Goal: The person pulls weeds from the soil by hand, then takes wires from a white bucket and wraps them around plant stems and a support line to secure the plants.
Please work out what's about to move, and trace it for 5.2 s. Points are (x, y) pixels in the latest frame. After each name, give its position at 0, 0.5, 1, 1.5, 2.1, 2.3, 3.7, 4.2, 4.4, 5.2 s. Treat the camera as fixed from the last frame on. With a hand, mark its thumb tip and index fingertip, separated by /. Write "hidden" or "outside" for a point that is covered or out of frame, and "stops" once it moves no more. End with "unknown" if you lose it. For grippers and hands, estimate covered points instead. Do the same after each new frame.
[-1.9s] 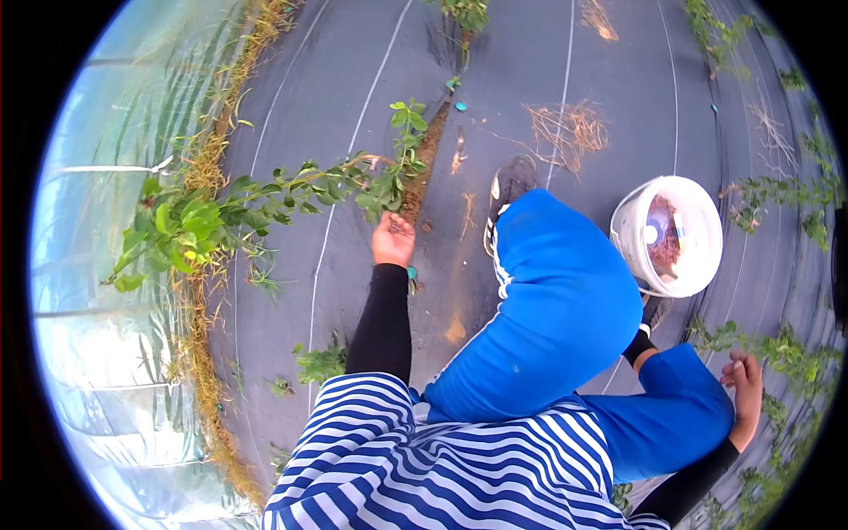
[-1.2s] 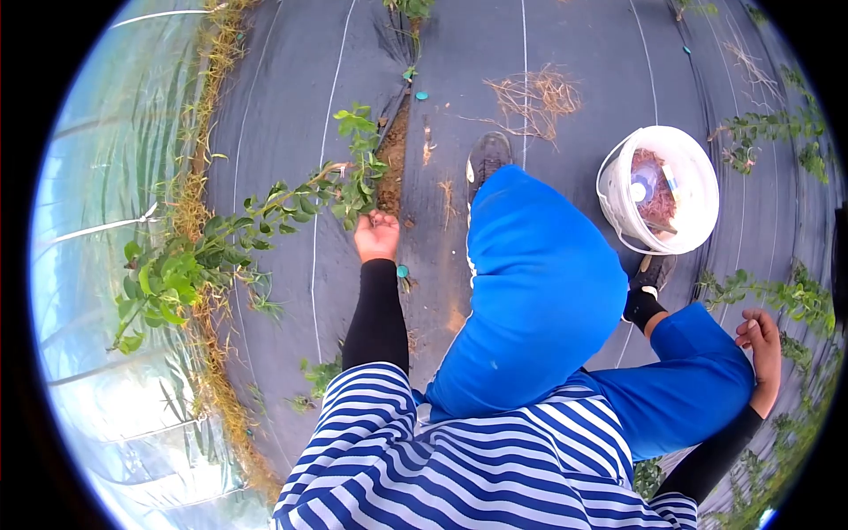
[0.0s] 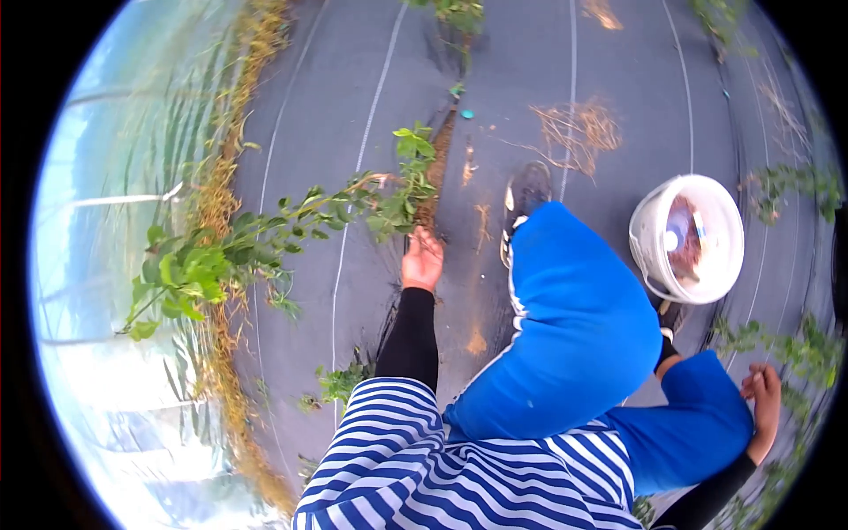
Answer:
left hand: (411, 235)/(419, 227) (332, 253)/(335, 248) (376, 198)/(375, 211) (381, 217)/(373, 213) (357, 225)/(360, 237) (350, 250)/(357, 247) (379, 199)/(371, 193) (349, 236)/(355, 222) (338, 209)/(349, 210) (413, 207)/(414, 207)

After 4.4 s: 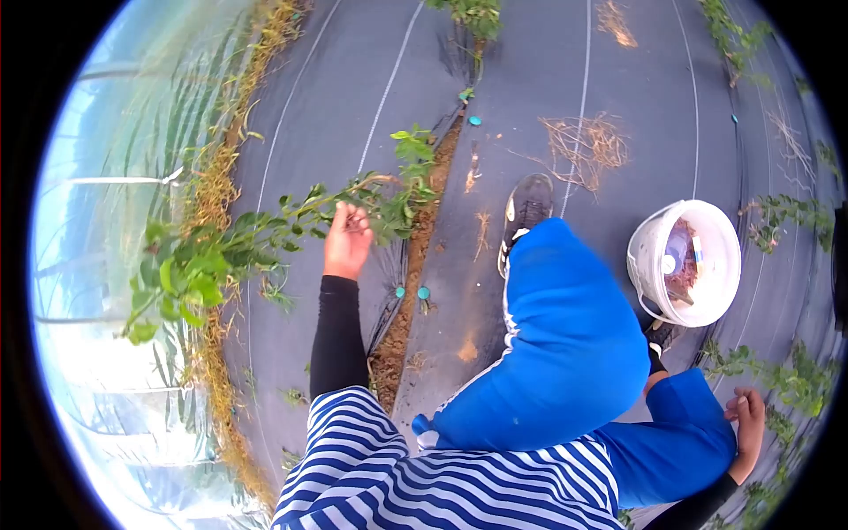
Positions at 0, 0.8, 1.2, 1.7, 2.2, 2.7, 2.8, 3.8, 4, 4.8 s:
left hand: (339, 209)/(350, 211) (414, 211)/(415, 210) (404, 218)/(404, 217) (397, 226)/(402, 220) (410, 227)/(402, 222) (420, 235)/(421, 241) (389, 248)/(393, 251) (359, 217)/(358, 217) (359, 209)/(357, 211) (367, 195)/(365, 197)

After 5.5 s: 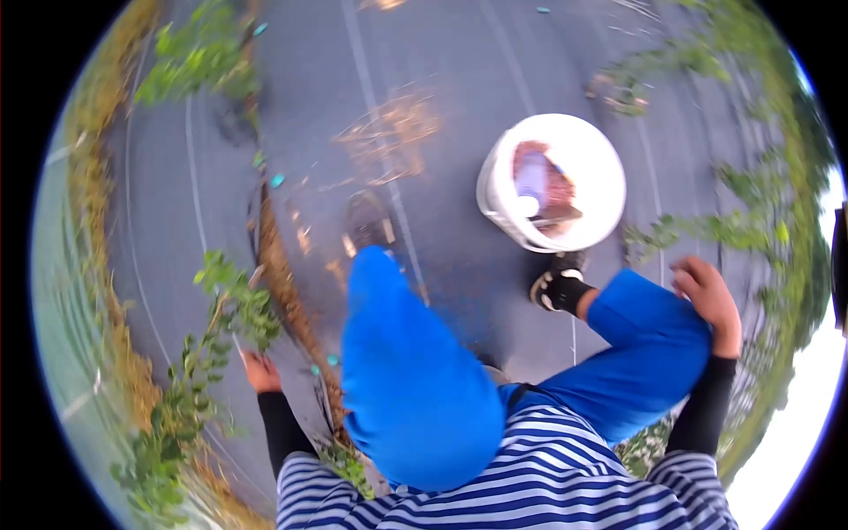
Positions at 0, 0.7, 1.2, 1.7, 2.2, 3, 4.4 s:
short leafy green plant shoot: (246, 305) (246, 305) (246, 305) (246, 305) (246, 305) (246, 305) (263, 321)
thin wire tie: (240, 350) (555, 116) hidden hidden hidden hidden hidden
left hand: (244, 350)/(255, 357) (576, 151)/(561, 154) (564, 149)/(558, 141) (156, 433)/(154, 342) (281, 326)/(282, 315) (263, 305)/(262, 300) (255, 371)/(251, 362)
right hand: (682, 275)/(677, 273) (680, 343)/(684, 323) (686, 348)/(693, 323) (673, 344)/(669, 330) (657, 325)/(650, 315) (653, 312)/(647, 300) (264, 328)/(243, 315)

